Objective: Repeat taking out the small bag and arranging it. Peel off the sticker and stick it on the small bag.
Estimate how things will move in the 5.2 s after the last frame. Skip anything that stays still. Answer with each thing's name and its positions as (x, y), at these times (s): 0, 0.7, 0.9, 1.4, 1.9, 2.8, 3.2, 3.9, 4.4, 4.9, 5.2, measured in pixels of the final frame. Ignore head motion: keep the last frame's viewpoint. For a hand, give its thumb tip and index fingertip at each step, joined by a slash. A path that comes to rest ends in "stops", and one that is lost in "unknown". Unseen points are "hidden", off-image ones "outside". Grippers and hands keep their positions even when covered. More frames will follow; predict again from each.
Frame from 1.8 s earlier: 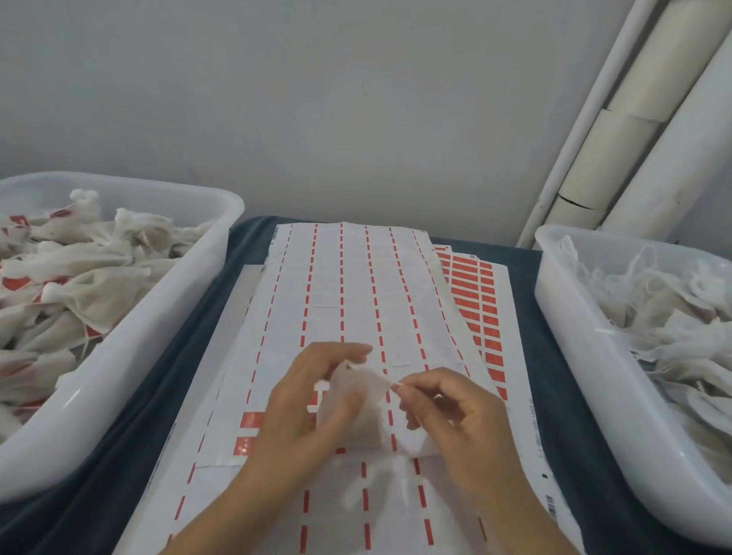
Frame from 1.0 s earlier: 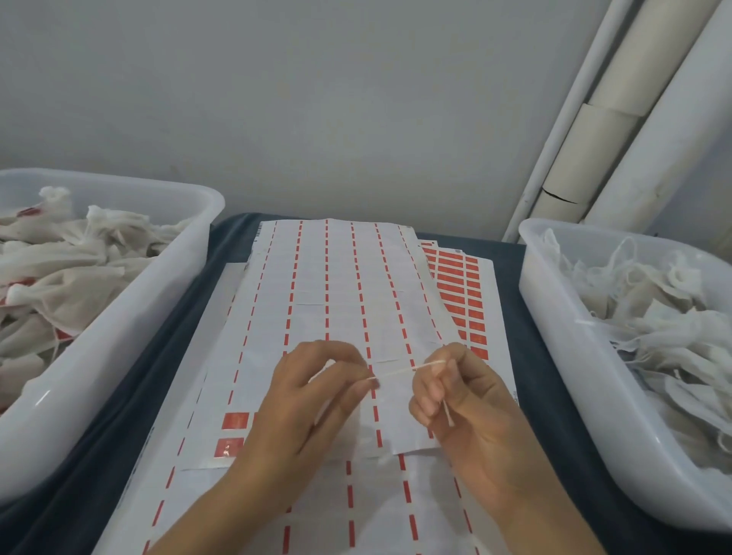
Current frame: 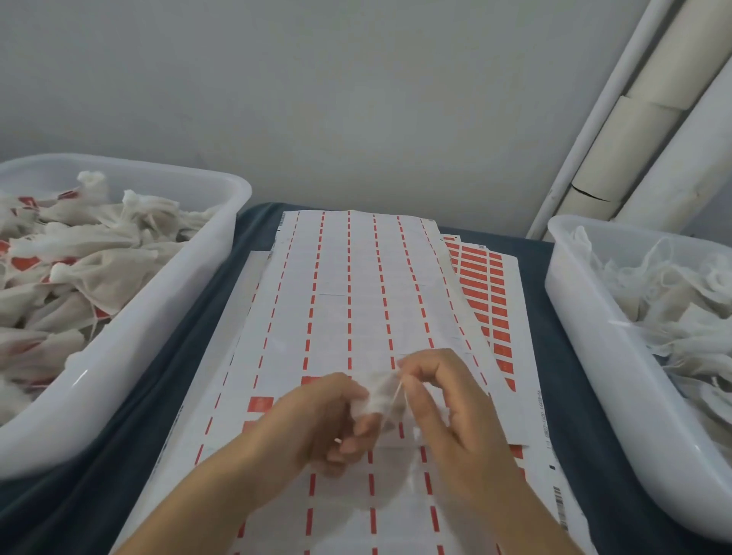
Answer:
small white drawstring bag: (383, 403) (414, 433) (416, 433) (406, 431) (410, 436) (392, 439) (400, 423) (345, 425) hidden hidden hidden
white sheet with a few red stickers: (364, 315) (364, 315) (364, 315) (364, 315) (364, 315) (364, 315) (364, 315) (364, 315) (377, 318) (376, 313) (399, 297)
left hand: (373, 393)/(363, 432) (410, 411)/(411, 415) (409, 414)/(411, 419) (401, 400)/(400, 416) (399, 402)/(398, 413) (387, 368)/(374, 356) (389, 390)/(382, 414) (321, 322)/(357, 340) (391, 419)/(369, 373) (397, 428)/(368, 360) (383, 418)/(387, 388)
right hand: (402, 377)/(391, 381) (402, 379)/(413, 347) (402, 386)/(394, 374) (399, 387)/(385, 375) (404, 389)/(383, 379) (396, 408)/(368, 399) (400, 395)/(381, 377) (432, 358)/(428, 335) (500, 333)/(511, 310) (385, 401)/(408, 365) (461, 346)/(467, 324)

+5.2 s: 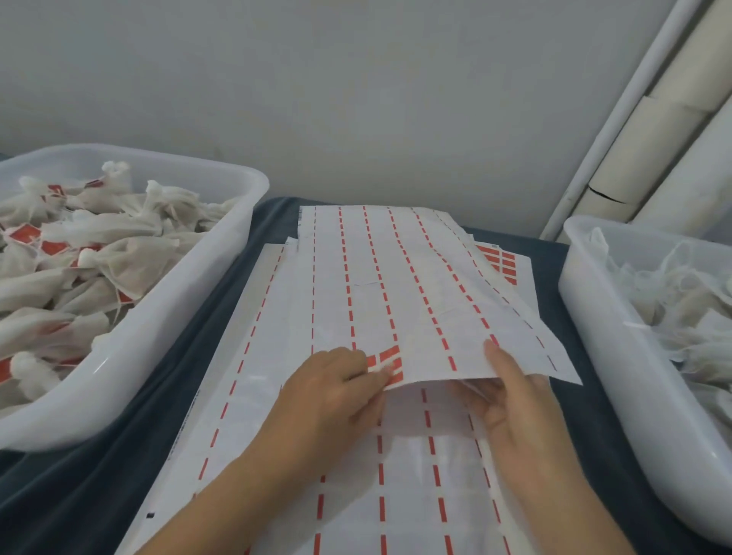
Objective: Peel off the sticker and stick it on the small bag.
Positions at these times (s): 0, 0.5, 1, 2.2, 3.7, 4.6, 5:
small white drawstring bag: hidden hidden hidden hidden (349, 388) (341, 401) (345, 385)
white sheet with a few red stickers: (412, 292) (410, 295) (415, 292) (399, 301) stops
red two-panel sticker: hidden (383, 382) (383, 382) (414, 379) (405, 394) (392, 371) (403, 377)
left hand: (393, 410)/(398, 380) (407, 384)/(401, 367) (405, 389)/(399, 372) (411, 389)/(418, 386) (398, 386)/(399, 399) (389, 372)/(395, 372) (400, 377)/(404, 380)
right hand: (473, 342)/(479, 320) (410, 391)/(411, 350) (408, 385)/(403, 352) (412, 387)/(411, 407) (407, 389)/(404, 384) (416, 386)/(407, 357) (419, 379)/(409, 380)

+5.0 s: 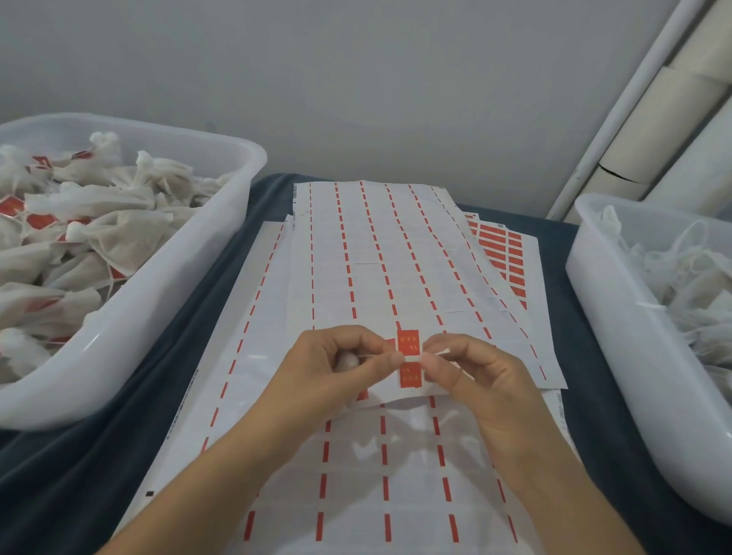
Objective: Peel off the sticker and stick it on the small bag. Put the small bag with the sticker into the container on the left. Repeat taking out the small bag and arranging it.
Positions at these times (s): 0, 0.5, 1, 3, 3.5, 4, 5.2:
small white drawstring bag: (347, 366) (348, 397) (350, 429) (51, 273) stops
red two-panel sticker: (409, 358) (413, 362) (403, 343) hidden hidden hidden hidden
left hand: (407, 357)/(411, 361) (417, 379)/(425, 344) (400, 347)/(409, 335) unknown
right hand: (427, 360)/(415, 361) (429, 365)/(420, 351) (402, 361)/(417, 339) unknown

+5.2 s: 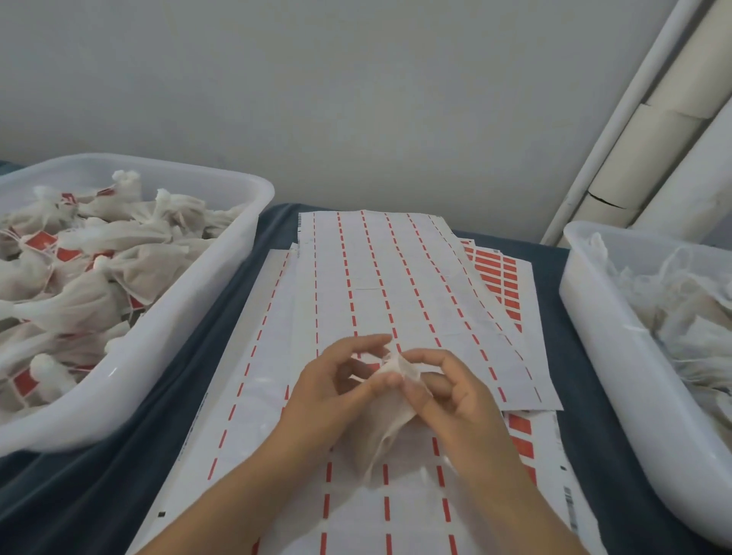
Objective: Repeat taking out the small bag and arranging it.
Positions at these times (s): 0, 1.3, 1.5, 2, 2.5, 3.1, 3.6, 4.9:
small white drawstring bag: (381, 414) (364, 434) (360, 453) (379, 437) (400, 397) (398, 424) (416, 458) (415, 461)
left hand: (402, 376)/(397, 339) (422, 394)/(413, 383) (419, 400)/(421, 394) (411, 385)/(424, 401) (389, 358)/(437, 414) (402, 398)/(395, 439) (418, 452)/(384, 483) (429, 434)/(413, 474)
right hand: (401, 380)/(396, 354) (391, 399)/(384, 389) (409, 404)/(401, 395) (464, 356)/(459, 365) (420, 423)/(414, 434) (446, 445)/(441, 445) (386, 414)/(387, 423) (401, 411)/(381, 406)

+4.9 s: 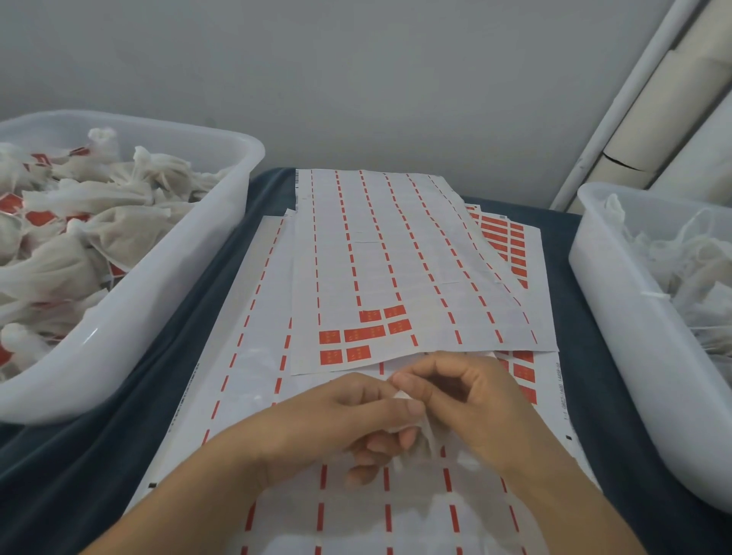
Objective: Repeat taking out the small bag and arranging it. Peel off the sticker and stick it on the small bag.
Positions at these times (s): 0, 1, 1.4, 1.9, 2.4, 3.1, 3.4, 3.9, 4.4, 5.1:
small white drawstring bag: (416, 435) (406, 402) (391, 430) (415, 387) (402, 413) hidden hidden hidden hidden hidden
white sheet with a few red stickers: (401, 261) (401, 261) (401, 261) (401, 261) (401, 261) (397, 251) (430, 264) (441, 271) (438, 284) (444, 277)
red two-panel sticker: (387, 330) (387, 330) (387, 330) (387, 330) (387, 330) (387, 330) (387, 330) (385, 343) (381, 347) (382, 349)
left hand: (432, 407)/(414, 448) (410, 410)/(416, 400) (402, 356)/(391, 341) (416, 373)/(402, 380) (337, 296)/(353, 325) (378, 329)/(383, 301) (402, 346)/(400, 307) (399, 354)/(397, 337) (396, 352)/(395, 345) (386, 359)/(391, 347)
right hand: (401, 383)/(380, 378) (402, 379)/(387, 366) (395, 374)/(364, 381) (413, 352)/(381, 357) (407, 365)/(392, 326) (415, 337)/(411, 311) (415, 359)/(426, 345) (406, 361)/(425, 313) (409, 365)/(429, 329) (408, 364)/(429, 324)

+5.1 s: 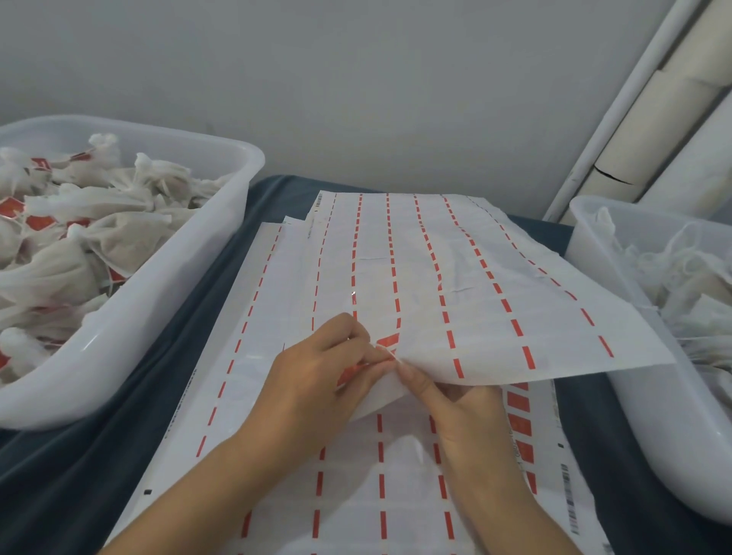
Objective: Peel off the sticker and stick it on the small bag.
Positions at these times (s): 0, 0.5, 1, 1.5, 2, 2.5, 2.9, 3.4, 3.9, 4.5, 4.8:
small white drawstring bag: hidden hidden hidden hidden hidden (330, 376) (340, 376) (338, 373) (338, 374) (329, 411) (332, 411)
white sheet with a few red stickers: (440, 286) (431, 291) (405, 289) stops
red two-panel sticker: (381, 357) (361, 339) (388, 369) (464, 273) (476, 275) (466, 301) (405, 365) (399, 365) (396, 366) (393, 361) (399, 362)
left hand: (383, 367)/(388, 355) (361, 331)/(365, 333) (394, 352)/(389, 348) (395, 375)/(406, 371) (408, 380)/(408, 370) (390, 344)/(400, 343) (397, 363)/(407, 377) (403, 354)/(407, 364) (401, 358)/(410, 359) stops
right hand: (405, 371)/(426, 332) (401, 363)/(416, 325) (411, 345)/(384, 373) (406, 351)/(449, 282) (424, 358)/(466, 285) (480, 328)/(476, 292) (415, 366)/(404, 358) (413, 364)/(402, 355) (407, 367)/(394, 339) (419, 361)/(411, 360) (424, 356)/(413, 357)

